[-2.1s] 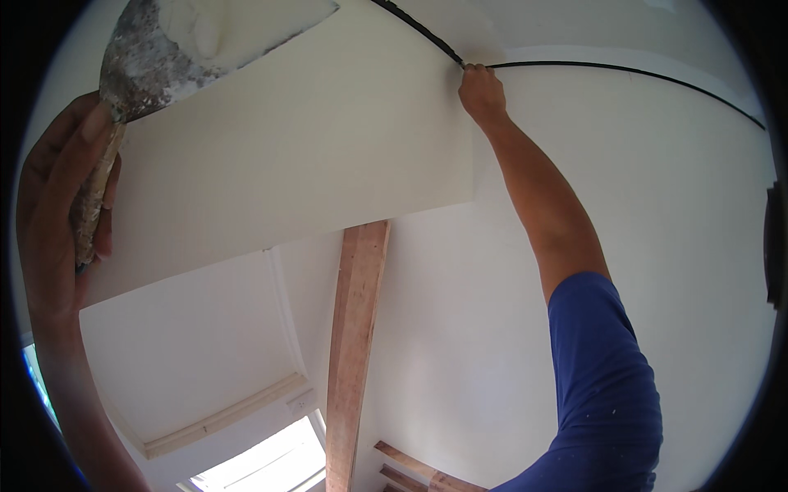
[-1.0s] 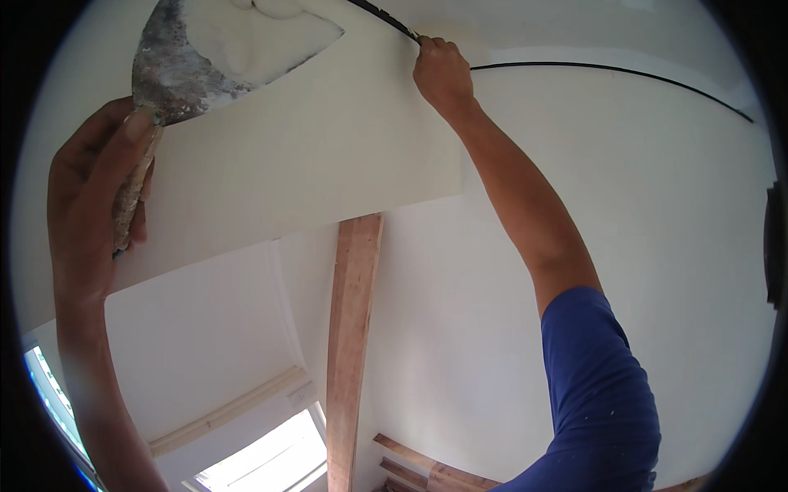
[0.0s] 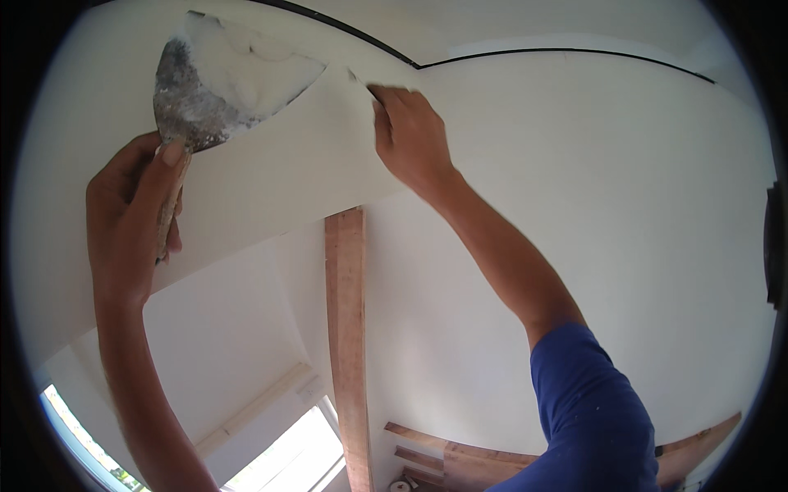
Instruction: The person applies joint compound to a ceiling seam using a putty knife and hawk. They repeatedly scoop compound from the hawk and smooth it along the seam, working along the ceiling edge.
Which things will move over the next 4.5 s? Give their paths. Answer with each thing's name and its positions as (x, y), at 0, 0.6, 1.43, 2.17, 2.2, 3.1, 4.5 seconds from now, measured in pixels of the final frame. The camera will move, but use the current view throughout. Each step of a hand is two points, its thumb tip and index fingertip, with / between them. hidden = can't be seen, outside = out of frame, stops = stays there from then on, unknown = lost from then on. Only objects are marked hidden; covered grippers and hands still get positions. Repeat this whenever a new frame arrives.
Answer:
wide putty knife with handle: (215, 86) (397, 362) (415, 421) (412, 447) (411, 447) outside outside
small rectangular metal scraper: (364, 84) (417, 333) (440, 395) (422, 421) (421, 425) outside outside
left hand: (176, 143)/(183, 151) (371, 390)/(377, 388) (406, 444)/(403, 429) (398, 466)/(408, 469) (397, 467)/(407, 469) outside outside
right hand: (380, 107)/(373, 94) (445, 345)/(424, 330) (456, 381)/(447, 383) (443, 419)/(425, 411) (442, 428)/(420, 421) outside outside

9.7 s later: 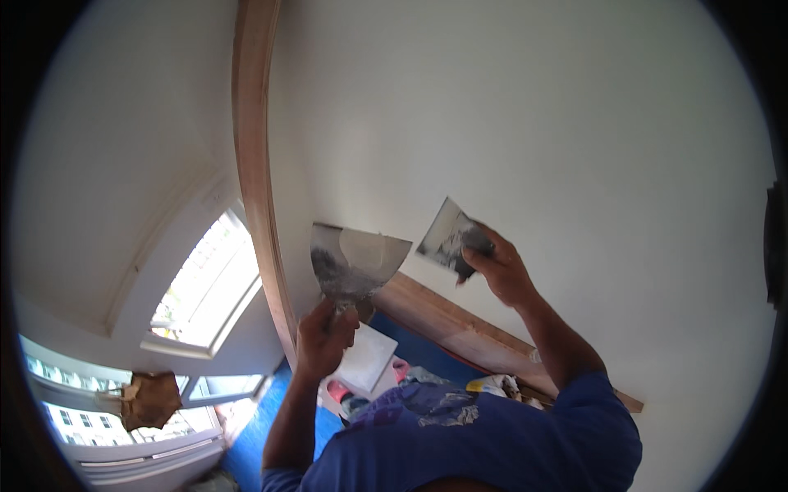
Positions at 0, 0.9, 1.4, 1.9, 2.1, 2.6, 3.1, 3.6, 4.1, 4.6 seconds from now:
wide putty knife with handle: (353, 263) (409, 250) (343, 228) (261, 251) (256, 247) (283, 227) (275, 245) (238, 279) (242, 277) (208, 285)
left hand: (349, 314)/(352, 309) (385, 290)/(385, 282) (330, 275)/(337, 273) (257, 306)/(271, 320) (245, 312)/(255, 323) (278, 286)/(293, 279) (275, 300)/(286, 297) (252, 331)/(261, 338) (255, 331)/(265, 331) (237, 342)/(247, 342)

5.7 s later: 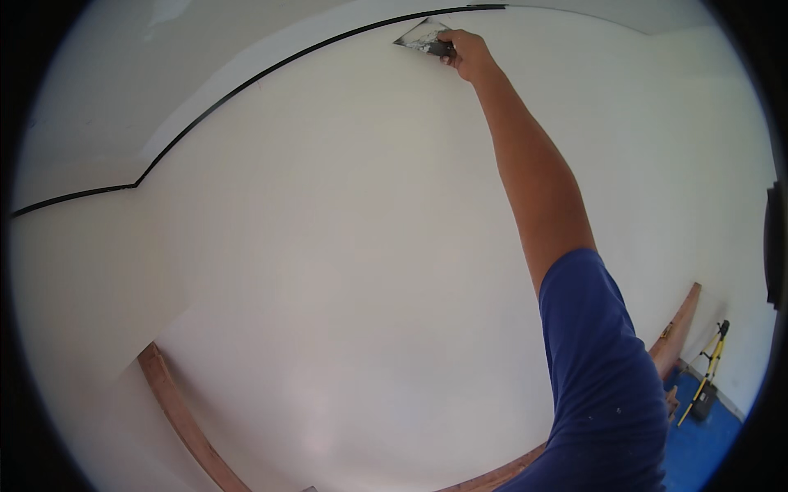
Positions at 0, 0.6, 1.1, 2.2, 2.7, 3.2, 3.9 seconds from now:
wide putty knife with handle: (309, 490) outside (424, 453) (370, 457) (292, 456) (318, 469) hidden
small rectangular metal scraper: (425, 38) (490, 436) (482, 439) (419, 411) (372, 403) (489, 35) (435, 12)
left hand: outside outside (444, 474)/(437, 466) (388, 485)/(392, 478) (324, 483)/(330, 491) outside outside
right hand: (437, 32)/(436, 35) (496, 427)/(490, 428) (498, 424)/(488, 432) (444, 405)/(420, 411) (400, 385)/(377, 390) (488, 45)/(490, 37) (431, 18)/(442, 4)

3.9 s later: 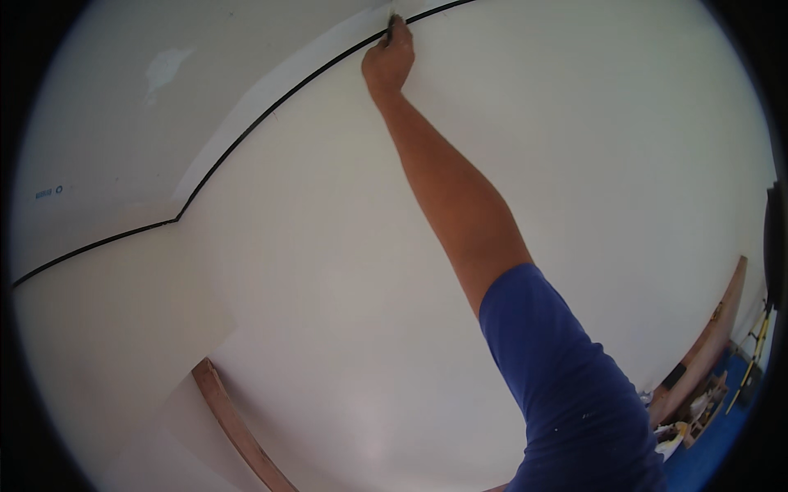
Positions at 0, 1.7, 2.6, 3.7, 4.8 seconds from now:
wide putty knife with handle: hidden (341, 460) (257, 490) hidden outside
small rectangular metal scraper: (390, 27) (350, 426) (352, 139) (415, 20) (366, 60)
left hand: outside outside/(351, 486) outside outside outside
right hand: (387, 35)/(395, 15) (378, 422)/(345, 425) (371, 180)/(356, 156) (411, 27)/(422, 5) (365, 77)/(372, 52)

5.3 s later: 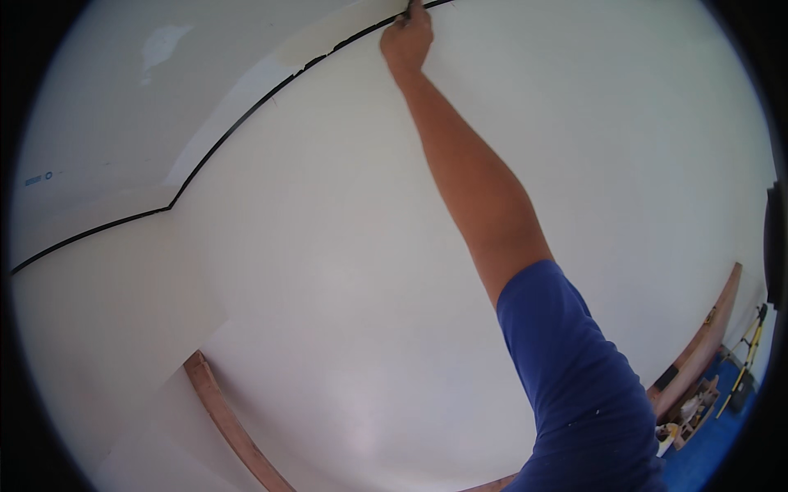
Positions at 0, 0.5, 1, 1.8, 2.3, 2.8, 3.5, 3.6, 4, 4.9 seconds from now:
wide putty knife with handle: hidden hidden hidden hidden hidden outside (356, 458) (336, 467) outside outside
small rectangular metal scraper: (409, 10) (442, 3) (450, 7) (430, 19) (337, 45) (262, 117) (369, 425) (388, 418) (370, 471) outside
left hand: outside outside outside outside outside outside outside/(364, 487) outside outside outside
right hand: (403, 18)/outside (431, 9)/outside (447, 16)/outside (424, 30)/(433, 10) (335, 63)/(348, 36) (276, 138)/(273, 112) (405, 421)/(374, 418) (407, 425)/(386, 417) (382, 463)/(370, 466) outside

